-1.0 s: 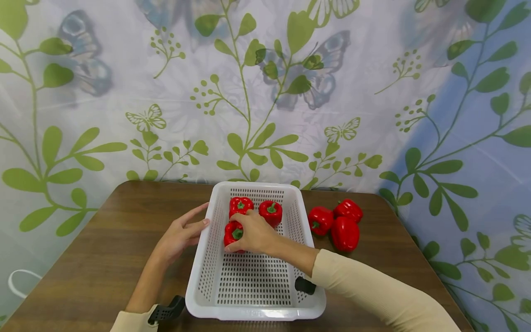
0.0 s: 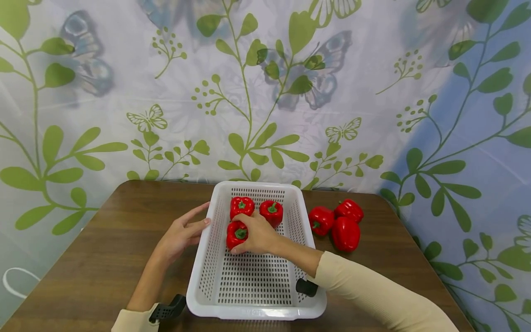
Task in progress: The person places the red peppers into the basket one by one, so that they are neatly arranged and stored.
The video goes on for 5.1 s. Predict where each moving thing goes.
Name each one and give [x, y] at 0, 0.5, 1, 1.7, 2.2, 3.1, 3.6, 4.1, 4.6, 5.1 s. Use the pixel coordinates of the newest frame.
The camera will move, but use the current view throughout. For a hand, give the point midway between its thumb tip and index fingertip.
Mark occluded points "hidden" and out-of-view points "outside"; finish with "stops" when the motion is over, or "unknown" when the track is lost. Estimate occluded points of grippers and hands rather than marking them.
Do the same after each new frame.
right hand: [235, 236] [240, 234] [239, 233] [245, 222] [265, 214] [322, 207] [347, 208] [353, 216] [350, 222] [350, 222]

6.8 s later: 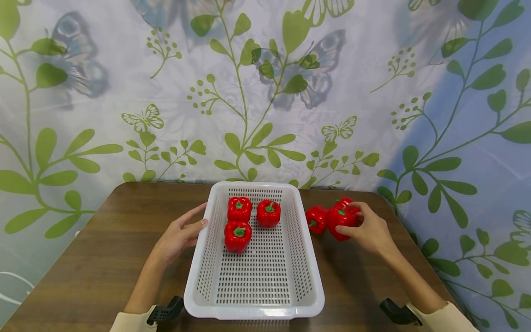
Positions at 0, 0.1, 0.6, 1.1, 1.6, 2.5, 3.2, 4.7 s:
red bell pepper: [342, 221] [342, 220] [337, 208] [317, 202] [300, 205] [283, 216] [278, 224] [272, 232]
right hand: [348, 216] [348, 215] [343, 204] [324, 198] [303, 201] [284, 213] [275, 221] [271, 231]

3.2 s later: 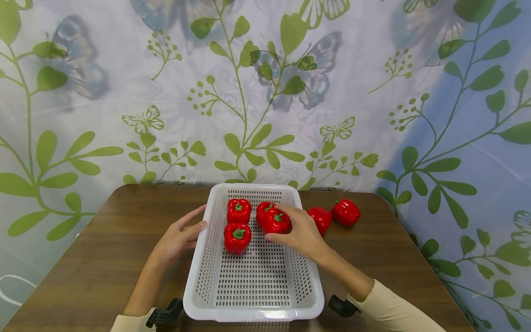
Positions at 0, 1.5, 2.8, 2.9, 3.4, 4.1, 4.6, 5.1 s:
red bell pepper: [277, 224] [271, 233] stops
right hand: [274, 221] [270, 232] [273, 233] [272, 233] [270, 232] [271, 228] [288, 213] [314, 205]

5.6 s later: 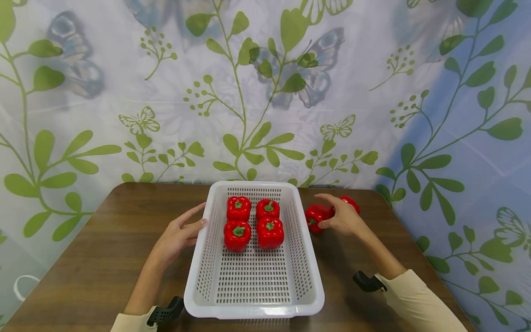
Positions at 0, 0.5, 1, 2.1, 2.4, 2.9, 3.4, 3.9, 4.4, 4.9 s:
red bell pepper: [318, 218] [317, 217] [317, 217] [319, 215] [320, 214] [320, 210] [321, 197] [308, 194] [290, 206] [272, 212]
right hand: [322, 210] [321, 216] [320, 217] [322, 214] [324, 212] [323, 208] [324, 194] [312, 193] [295, 203] [275, 209]

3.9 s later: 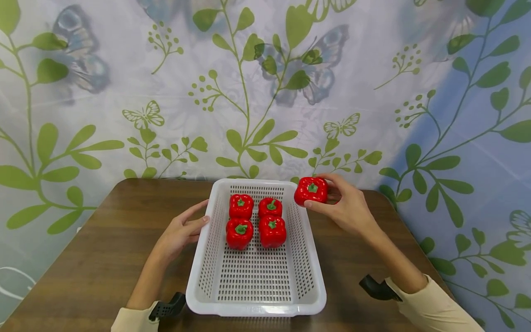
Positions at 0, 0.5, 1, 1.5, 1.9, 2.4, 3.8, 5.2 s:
red bell pepper: [311, 192] [293, 202] [274, 209] [254, 226] [248, 240] [243, 255] [238, 264] [240, 265]
right hand: [316, 191] [298, 201] [278, 206] [256, 225] [251, 239] [245, 254] [240, 261] [272, 232]

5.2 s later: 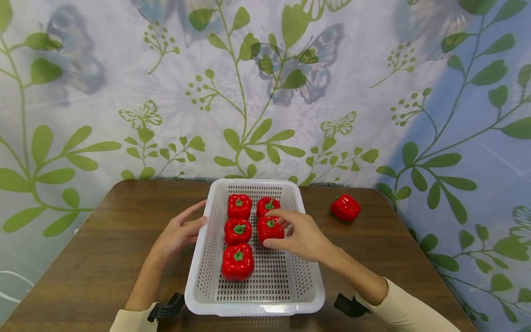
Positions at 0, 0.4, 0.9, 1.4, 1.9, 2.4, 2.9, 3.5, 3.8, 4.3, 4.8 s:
right hand: [269, 230] [297, 199] [332, 180] [345, 186] [346, 195] stops

